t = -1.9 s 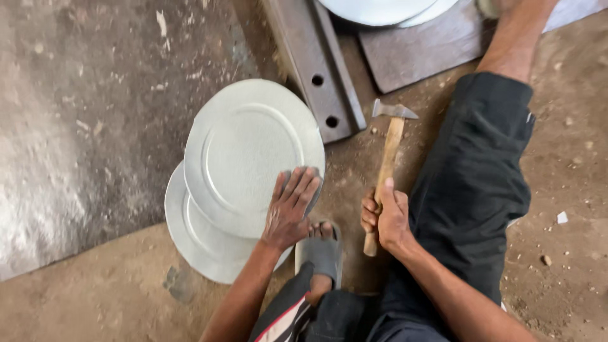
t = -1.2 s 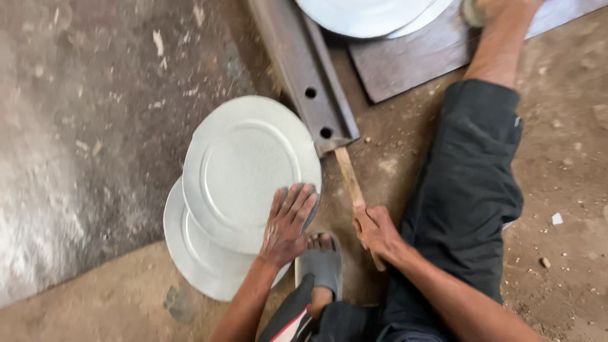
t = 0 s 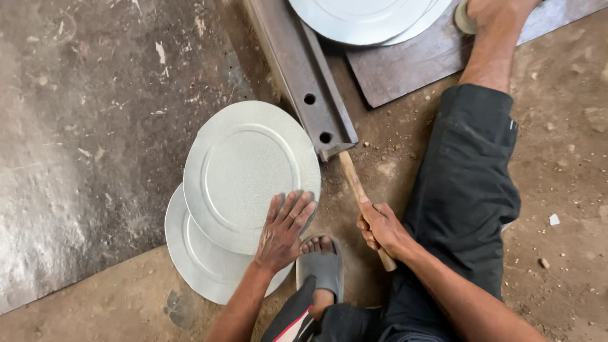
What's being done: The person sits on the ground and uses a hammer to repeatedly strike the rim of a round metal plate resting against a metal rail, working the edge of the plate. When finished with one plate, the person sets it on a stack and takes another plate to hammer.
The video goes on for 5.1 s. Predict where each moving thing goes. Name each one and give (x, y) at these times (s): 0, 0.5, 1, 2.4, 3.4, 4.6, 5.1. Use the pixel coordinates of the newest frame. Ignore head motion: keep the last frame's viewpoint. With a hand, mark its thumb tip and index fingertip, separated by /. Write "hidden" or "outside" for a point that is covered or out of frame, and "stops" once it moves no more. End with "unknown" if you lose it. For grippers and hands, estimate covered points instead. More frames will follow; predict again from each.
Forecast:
wooden-handled hammer: (353, 181) (357, 178) (364, 171) (370, 165) (360, 163) (367, 169) (349, 174)
left hand: (310, 233)/(311, 204) (324, 221)/(306, 185) (315, 192)/(310, 161) (312, 204)/(310, 169) (306, 205)/(311, 175) (300, 212)/(311, 184) (304, 215)/(311, 189)
right hand: (362, 198)/(365, 227) (364, 192)/(367, 219) (370, 196)/(372, 219) (372, 195)/(371, 218) (367, 190)/(366, 213) (372, 189)/(361, 212) (361, 191)/(364, 212)

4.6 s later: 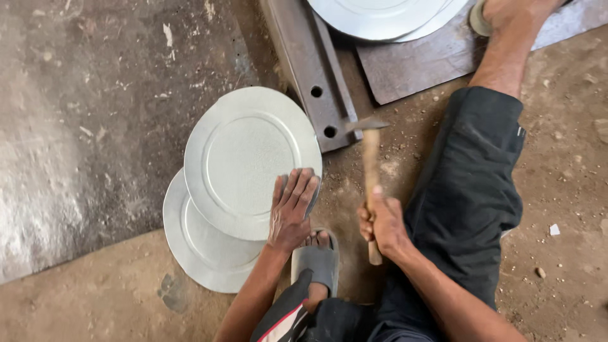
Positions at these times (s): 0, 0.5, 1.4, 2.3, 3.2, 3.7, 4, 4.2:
wooden-handled hammer: (371, 166) (352, 170) (358, 171) (365, 166) (377, 161) (356, 180) (351, 176) (385, 166)
left hand: (301, 205)/(314, 177) (305, 209)/(314, 183) (304, 218)/(314, 191) (305, 223)/(315, 197) (300, 229)/(314, 204) (297, 226)/(314, 207) stops
right hand: (374, 187)/(362, 209) (363, 188)/(365, 209) (365, 192)/(364, 217) (371, 191)/(366, 214) (375, 190)/(366, 211) (361, 205)/(359, 229) (366, 195)/(366, 215) (380, 190)/(368, 211)

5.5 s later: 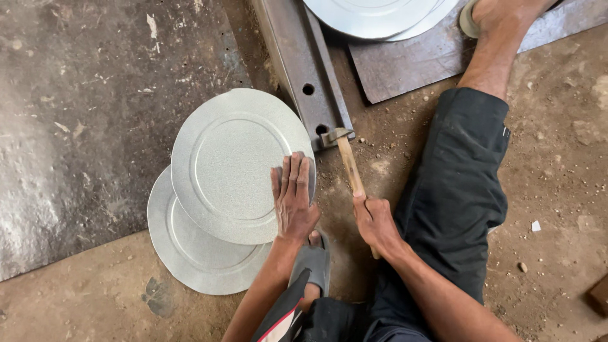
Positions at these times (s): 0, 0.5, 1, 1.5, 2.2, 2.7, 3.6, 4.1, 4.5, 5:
wooden-handled hammer: (351, 170) (374, 162) (359, 169) (342, 171) (360, 168) (341, 173) (343, 169) (347, 176) (353, 164) (341, 177)
left hand: (308, 188)/(305, 156) (303, 194)/(305, 159) (301, 195)/(306, 159) (302, 199)/(306, 165) (298, 201)/(305, 171) (299, 204)/(304, 172) (294, 208)/(303, 181) (293, 205)/(305, 180) (303, 212)/(304, 185) (298, 213)/(304, 186)

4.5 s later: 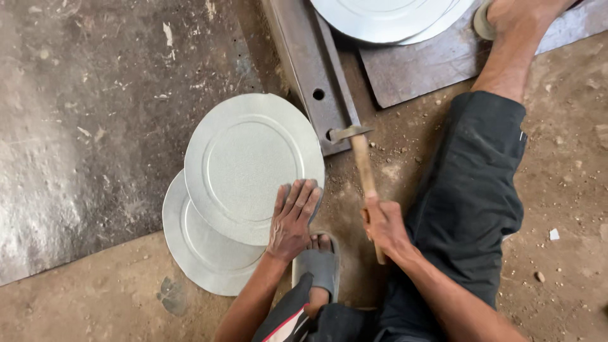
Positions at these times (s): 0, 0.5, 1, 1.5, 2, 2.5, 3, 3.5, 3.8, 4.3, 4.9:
wooden-handled hammer: (365, 169) (353, 182) (399, 164) (362, 177) (354, 177) (398, 160) (367, 173) (353, 178) (356, 181) (394, 164) (396, 162)
left hand: (315, 217)/(315, 190) (310, 217)/(315, 191) (311, 222)/(314, 193) (306, 220)/(312, 195) (322, 193)/(312, 159) (314, 197)/(316, 164) (310, 202)/(315, 170) (309, 203)/(315, 173) (310, 208)/(316, 177) (307, 208)/(315, 177) (301, 209)/(315, 181)
right hand: (369, 195)/(366, 220) (363, 204)/(361, 228) (384, 194)/(369, 220) (365, 197)/(361, 224) (361, 198)/(362, 226) (379, 194)/(369, 216) (370, 201)/(364, 227) (369, 199)/(363, 226) (363, 204)/(359, 227) (380, 191)/(365, 210) (372, 195)/(366, 214)

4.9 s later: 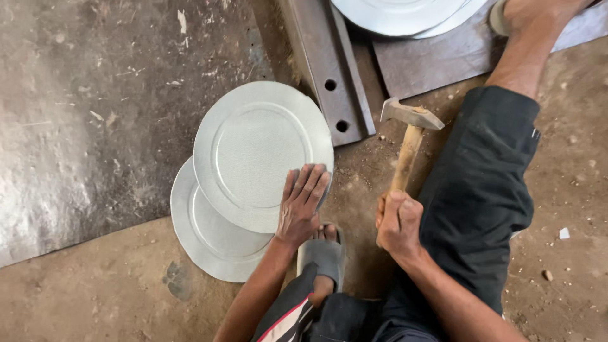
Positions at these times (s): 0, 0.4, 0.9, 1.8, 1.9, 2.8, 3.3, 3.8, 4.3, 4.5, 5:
wooden-handled hammer: (408, 157) (369, 167) (384, 159) (378, 162) (376, 162) (376, 163) (410, 148) (388, 159) (383, 154) (424, 143) (386, 165)
left hand: (310, 201)/(326, 173) (311, 201)/(325, 175) (310, 205)/(325, 180) (316, 217)/(325, 190) (312, 213)/(325, 190) (333, 190)/(325, 155) (324, 186)/(329, 157) (323, 189)/(330, 158) (323, 198)/(328, 165) stops
right hand: (382, 189)/(375, 208) (375, 189)/(369, 212) (380, 189)/(376, 211) (388, 188)/(375, 212) (380, 186)/(374, 209) (380, 186)/(375, 214) (392, 187)/(384, 209) (394, 180)/(384, 201) (381, 192)/(389, 205) (401, 184)/(390, 203) (393, 187)/(385, 208)

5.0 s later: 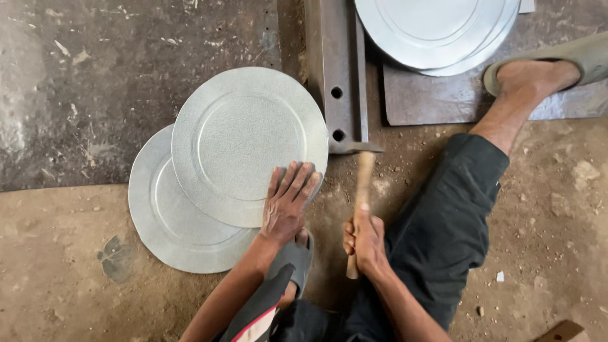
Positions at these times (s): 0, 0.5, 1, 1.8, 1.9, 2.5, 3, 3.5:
wooden-handled hammer: (363, 185) (370, 174) (389, 180) (361, 181) (393, 182) (375, 186) (362, 183) (350, 176)
left hand: (297, 201)/(316, 175) (299, 204)/(314, 179) (295, 207)/(312, 181) (294, 213)/(308, 189) (294, 213)/(307, 188) (287, 205)/(307, 182) (285, 206)/(305, 186) (278, 210)/(302, 191)
right hand: (364, 206)/(353, 225) (362, 207)/(361, 226) (373, 206)/(356, 221) (358, 208)/(347, 227) (371, 210)/(355, 226) (360, 211)/(344, 231) (357, 203)/(343, 225) (354, 195)/(343, 218)

